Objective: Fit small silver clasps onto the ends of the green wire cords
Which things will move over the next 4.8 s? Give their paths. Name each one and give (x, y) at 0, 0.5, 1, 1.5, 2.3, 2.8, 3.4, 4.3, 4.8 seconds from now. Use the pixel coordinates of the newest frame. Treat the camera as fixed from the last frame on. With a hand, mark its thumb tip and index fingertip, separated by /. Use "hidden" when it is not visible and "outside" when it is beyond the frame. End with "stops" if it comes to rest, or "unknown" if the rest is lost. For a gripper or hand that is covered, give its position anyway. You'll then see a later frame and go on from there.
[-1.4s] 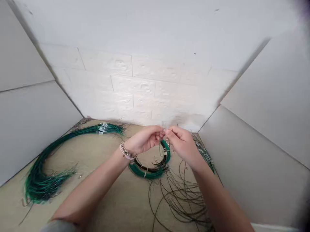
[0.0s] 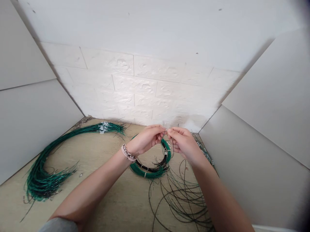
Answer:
thin dark green wire cord: (173, 148) (172, 147) (173, 146) (168, 140) (166, 143) (166, 143) (164, 144) stops
right hand: (167, 130)/(171, 138) (168, 130)/(172, 139) (169, 128)/(173, 138) (172, 127)/(174, 137) (174, 128)/(172, 137) (173, 130)/(171, 138) stops

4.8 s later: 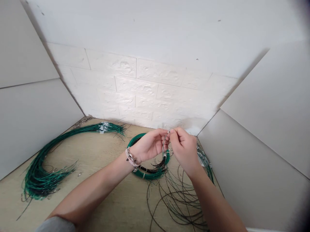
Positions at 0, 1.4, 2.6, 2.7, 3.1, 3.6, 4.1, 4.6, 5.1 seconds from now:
thin dark green wire cord: (163, 146) (163, 147) (163, 147) (163, 147) (164, 147) (164, 146) (164, 146) (163, 148) (167, 140)

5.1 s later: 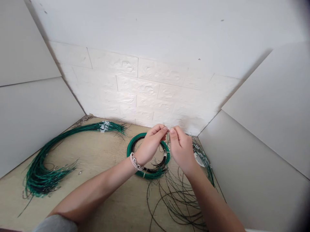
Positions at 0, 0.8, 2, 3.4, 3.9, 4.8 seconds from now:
thin dark green wire cord: (168, 140) (165, 140) (148, 145) stops
left hand: (168, 129)/(166, 135) (165, 124)/(164, 130) (167, 129)/(167, 133) (163, 122)/(162, 126) (165, 123)/(163, 128) (165, 125)/(164, 129)
right hand: (172, 131)/(173, 140) (166, 134)/(163, 136) (168, 136)/(167, 141) (172, 131)/(176, 126) (172, 127)/(174, 127) (174, 128)/(172, 133)

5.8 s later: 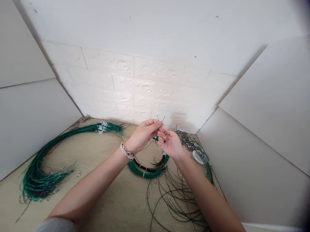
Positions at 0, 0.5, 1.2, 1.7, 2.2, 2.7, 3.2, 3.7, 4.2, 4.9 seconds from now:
thin dark green wire cord: (148, 146) (148, 145) (156, 143) (156, 143) (156, 144) stops
small silver clasp: hidden (164, 129) (163, 125) (163, 126) (171, 127) (169, 129) (167, 130) stops
left hand: (164, 124)/(163, 128) (163, 123)/(161, 127) (163, 125)/(163, 127) (162, 127)/(162, 129) (163, 126)/(168, 130) (171, 131)/(172, 138) (168, 131)/(169, 138) (167, 132)/(168, 140) stops
right hand: (164, 131)/(165, 132) (165, 125)/(166, 131) (165, 130)/(161, 125) (165, 129)/(162, 127) (172, 123)/(170, 123) (171, 127)/(170, 131) (169, 127)/(170, 135) (168, 128)/(170, 135) (168, 128)/(169, 135) (168, 129)/(165, 132)

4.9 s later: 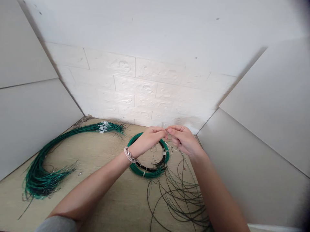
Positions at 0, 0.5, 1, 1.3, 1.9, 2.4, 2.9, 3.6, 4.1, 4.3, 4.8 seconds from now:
thin dark green wire cord: (157, 146) (158, 146) (165, 133) (166, 133) (163, 129) (165, 132) (166, 134) (164, 138) (167, 141) (167, 141) (163, 137)
left hand: (166, 133)/(167, 140) (167, 129)/(165, 138) (168, 128)/(166, 134) (168, 131)/(165, 134) (163, 128)/(163, 130) (167, 131)/(166, 129) (165, 130)/(165, 128) (161, 128)/(161, 126) (163, 129)/(164, 129) stops
right hand: (168, 129)/(166, 133) (168, 130)/(166, 135) (167, 127)/(165, 131) (169, 126)/(168, 130) (166, 126)/(164, 129) (169, 124)/(170, 132) (167, 127)/(166, 132) (168, 130)/(174, 137) (166, 131)/(171, 138) (167, 131)/(171, 137) (166, 132)/(170, 140)

